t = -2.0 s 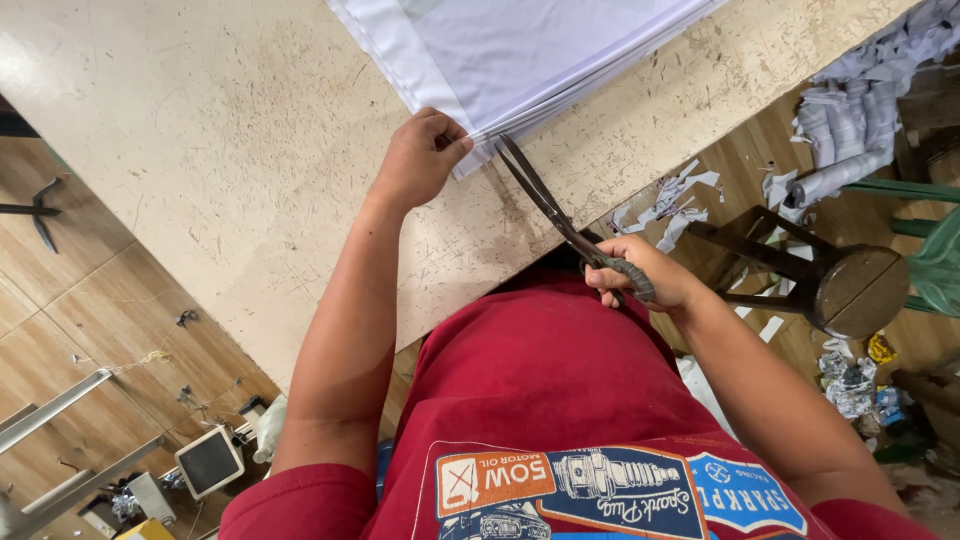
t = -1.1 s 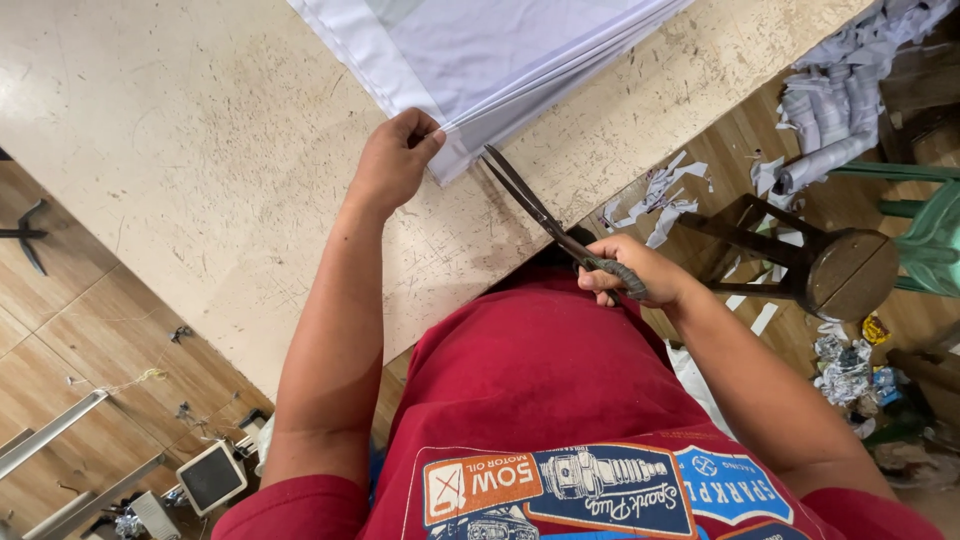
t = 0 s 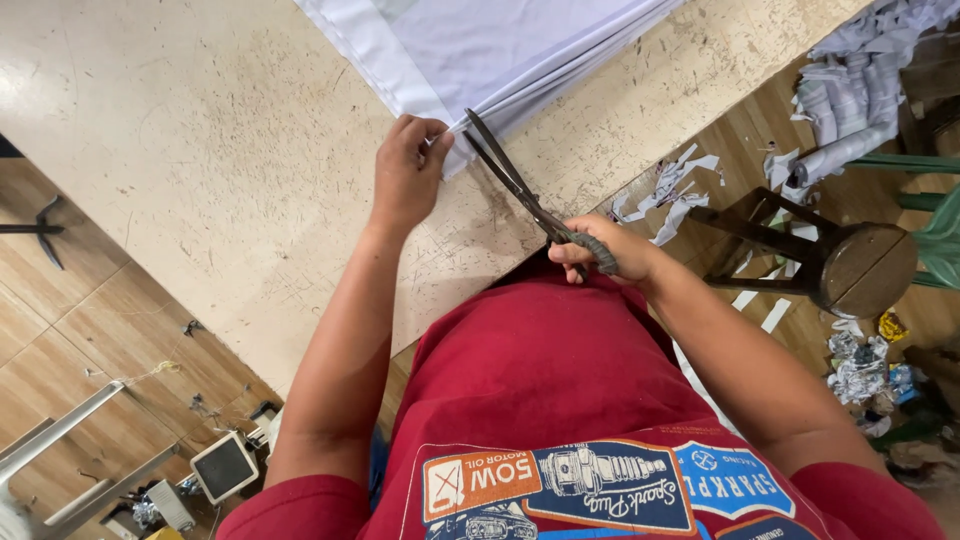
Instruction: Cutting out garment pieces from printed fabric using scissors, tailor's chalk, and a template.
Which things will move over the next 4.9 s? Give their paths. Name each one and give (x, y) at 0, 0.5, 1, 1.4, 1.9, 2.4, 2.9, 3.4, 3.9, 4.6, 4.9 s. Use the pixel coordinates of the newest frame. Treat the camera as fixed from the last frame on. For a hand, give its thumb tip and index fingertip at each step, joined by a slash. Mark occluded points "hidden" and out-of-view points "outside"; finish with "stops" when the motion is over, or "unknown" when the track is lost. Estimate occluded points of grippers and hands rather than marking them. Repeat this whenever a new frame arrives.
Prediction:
large dark tailor's scissors: (537, 208) (510, 192) (497, 181) (479, 157) (459, 128) (442, 102) (423, 74) (404, 45) (384, 18) (370, 4) outside
folded white printed fabric: (480, 52) (493, 48) (496, 37) (514, 29) (522, 12) outside outside outside outside outside outside
left hand: (450, 135)/(447, 139) (460, 153)/(460, 150) (455, 150)/(456, 152) (452, 150)/(450, 154) (449, 148)/(449, 151) (446, 154)/(451, 147) (445, 158)/(451, 156) stops
right hand: (545, 254)/(558, 257) (513, 246)/(527, 245) (507, 247)/(524, 243) (483, 221)/(504, 219) (469, 196)/(489, 197) (448, 169)/(473, 172) (435, 142)/(457, 144) (420, 116)/(446, 116) (396, 90)/(429, 91) (390, 80)/(411, 73) (353, 37)/(395, 44)

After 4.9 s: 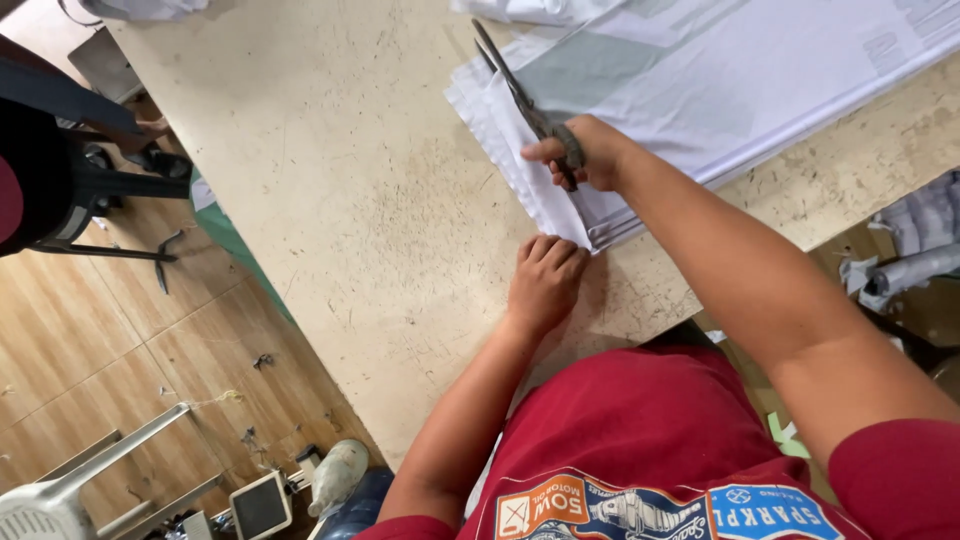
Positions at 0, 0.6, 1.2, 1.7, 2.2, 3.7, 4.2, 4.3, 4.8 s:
large dark tailor's scissors: (526, 105) (747, 319) (862, 427) (938, 367) outside outside outside outside outside
folded white printed fabric: (713, 83) (764, 45) (764, 45) (764, 45) (764, 45) (769, 40) (766, 31) (771, 28) (797, 22)
short white fabric strip: hidden (554, 289) (900, 160) outside hidden hidden hidden hidden hidden
long white fabric strip: (518, 9) (518, 9) (518, 9) (518, 9) (533, 28) hidden hidden hidden hidden
left hand: (580, 257)/(584, 255) (582, 299)/(584, 296) outside/(933, 240) outside (541, 37)/(540, 30) outside outside outside outside
right hand: (521, 154)/(552, 161) (773, 381)/(771, 377) (850, 425)/(849, 433) unknown

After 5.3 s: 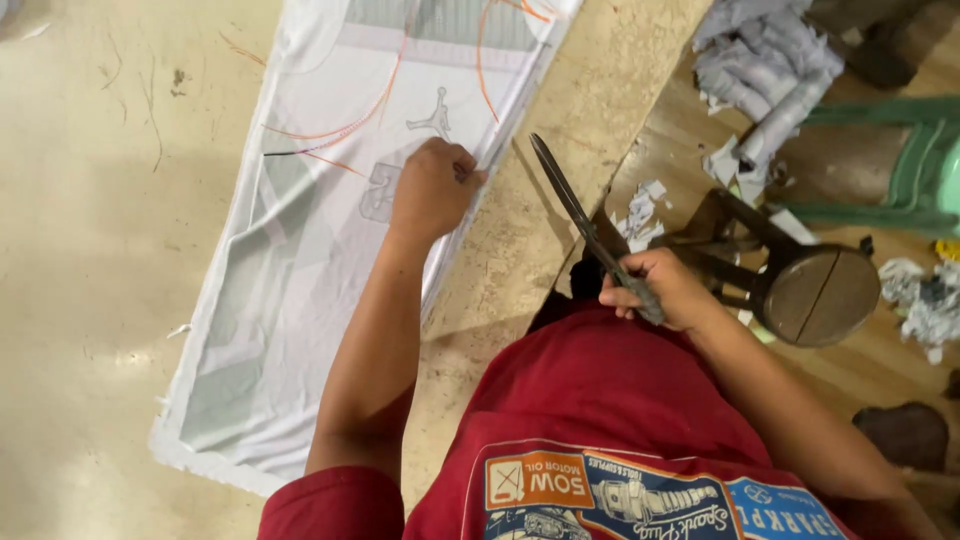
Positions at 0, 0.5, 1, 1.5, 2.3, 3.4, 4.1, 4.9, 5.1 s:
large dark tailor's scissors: (591, 240) (563, 226) (562, 217) (541, 180) (538, 177) (522, 178) (497, 154) (463, 128) (455, 112)
folded white printed fabric: (345, 225) (343, 228) (333, 243) (360, 184) stops
left hand: (480, 178)/(469, 170) (470, 170)/(463, 167) (436, 133)/(433, 119) (429, 43)/outside (421, 29)/outside (422, 36)/outside stops
right hand: (599, 298)/(609, 290) (562, 276)/(579, 278) (568, 262)/(579, 263) (536, 248)/(571, 239) (532, 248)/(565, 241) (505, 246)/(538, 250) (470, 223)/(501, 236) (428, 179)/(460, 196) (415, 154)/(445, 180)

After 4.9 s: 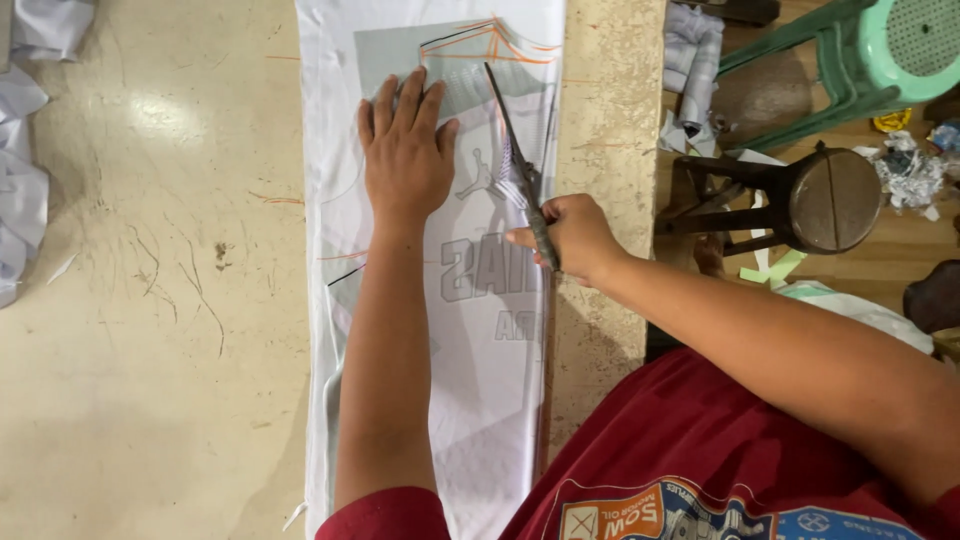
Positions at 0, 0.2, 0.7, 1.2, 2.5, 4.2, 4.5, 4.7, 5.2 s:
large dark tailor's scissors: (523, 175) (514, 164) (499, 148) (497, 133) (504, 94) (822, 268) (827, 159) (830, 80) outside
folded white printed fabric: (438, 278) (438, 278) (438, 278) (438, 278) (438, 278) (438, 278) (438, 278) (438, 278) (462, 316)
printed neckline offcut: hidden hidden hidden hidden (535, 86) (526, 58) outside outside hidden
left hand: (452, 121)/(438, 86) (450, 121)/(437, 85) (451, 119)/(437, 85) (451, 120)/(437, 85) (454, 114)/(441, 80) (500, 89)/(490, 84) outside outside (582, 128)/(576, 119)
right hand: (506, 237)/(547, 237) (488, 219)/(530, 228) (466, 199)/(512, 210) (462, 188)/(508, 200) (465, 153)/(517, 159) (823, 285)/(824, 292) (901, 135)/(891, 151) (839, 102)/(839, 109) (869, 9)/(858, 1)

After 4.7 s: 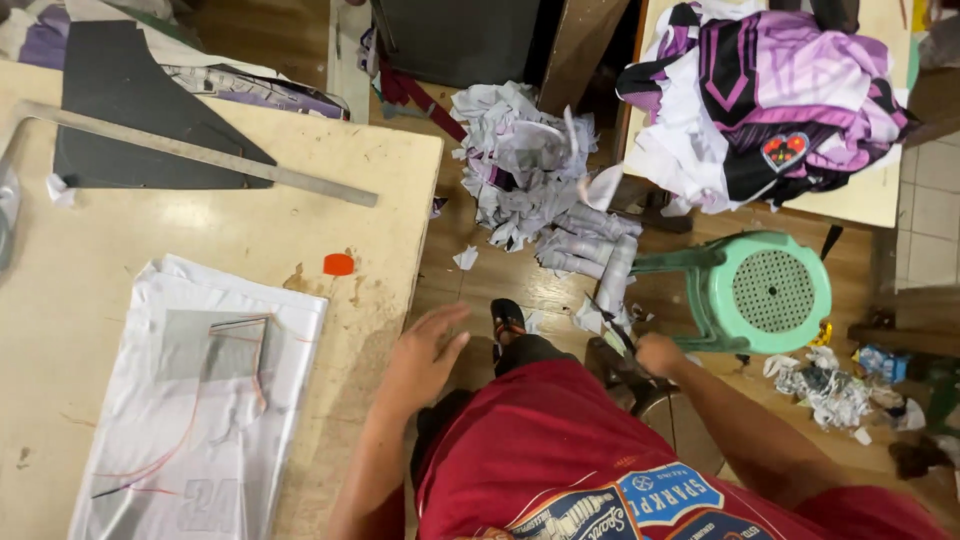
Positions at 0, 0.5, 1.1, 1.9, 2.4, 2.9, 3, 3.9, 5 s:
large dark tailor's scissors: (624, 339) (517, 298) (363, 296) (252, 235) (258, 228) stops
folded white printed fabric: (195, 435) (171, 538) outside outside outside outside stops
black curved pattern template: (135, 117) (135, 117) (135, 117) (135, 117) (135, 117) (135, 117) (135, 117) (88, 89) (122, 524)
left hand: (465, 331)/(464, 305) (274, 415)/(261, 413) (261, 382)/(260, 374) outside outside (298, 412)/(264, 414) (298, 407)/(265, 409) (296, 404)/(266, 405) outside
right hand: (635, 357)/(640, 361) (556, 338)/(556, 327) (402, 325)/(409, 318) (299, 256)/(304, 228) (311, 234)/(279, 231) (249, 91)/(250, 95) (234, 78)/(239, 84) (52, 36)/(34, 21) (213, 363)/(210, 361)

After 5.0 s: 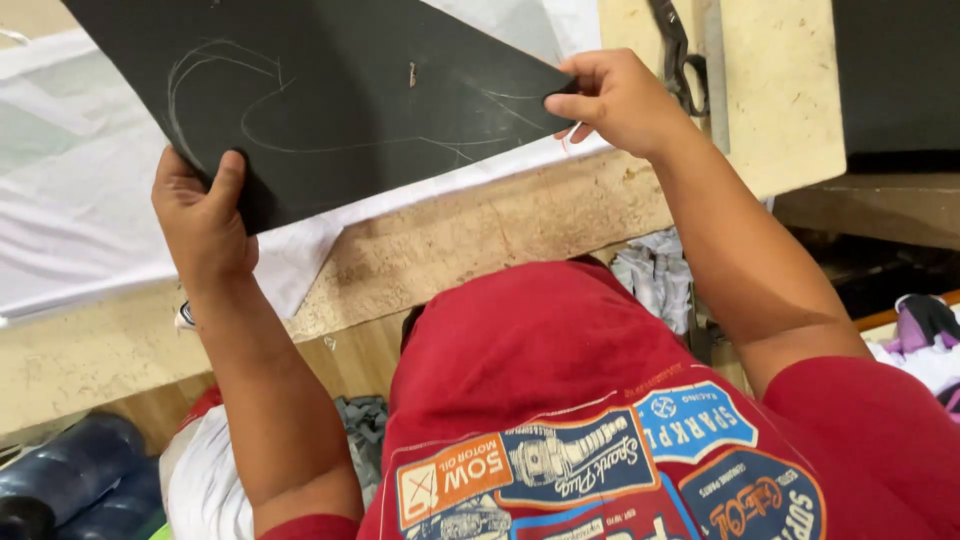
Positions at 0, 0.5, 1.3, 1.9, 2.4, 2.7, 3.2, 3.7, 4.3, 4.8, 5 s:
black curved pattern template: (307, 98) (348, 94) (354, 118) (349, 128) (348, 128) (348, 129) (350, 125) (358, 128) (346, 128) (348, 120) (341, 121)
left hand: (235, 151)/(216, 124) (287, 162)/(264, 149) (310, 186)/(260, 172) (319, 203)/(272, 185) (315, 201)/(268, 184) (316, 200)/(270, 182) (311, 198)/(266, 177) (347, 163)/(314, 131) (437, 122)/(370, 81) stops
right hand: (543, 101)/(536, 92) (558, 125)/(560, 116) (559, 134)/(560, 125) (562, 138)/(559, 122) (560, 138)/(559, 122) (561, 138)/(560, 123) (561, 133)/(559, 128) (560, 136)/(559, 127) (558, 134)/(559, 126) (562, 132)/(561, 123) (634, 64)/(640, 60)

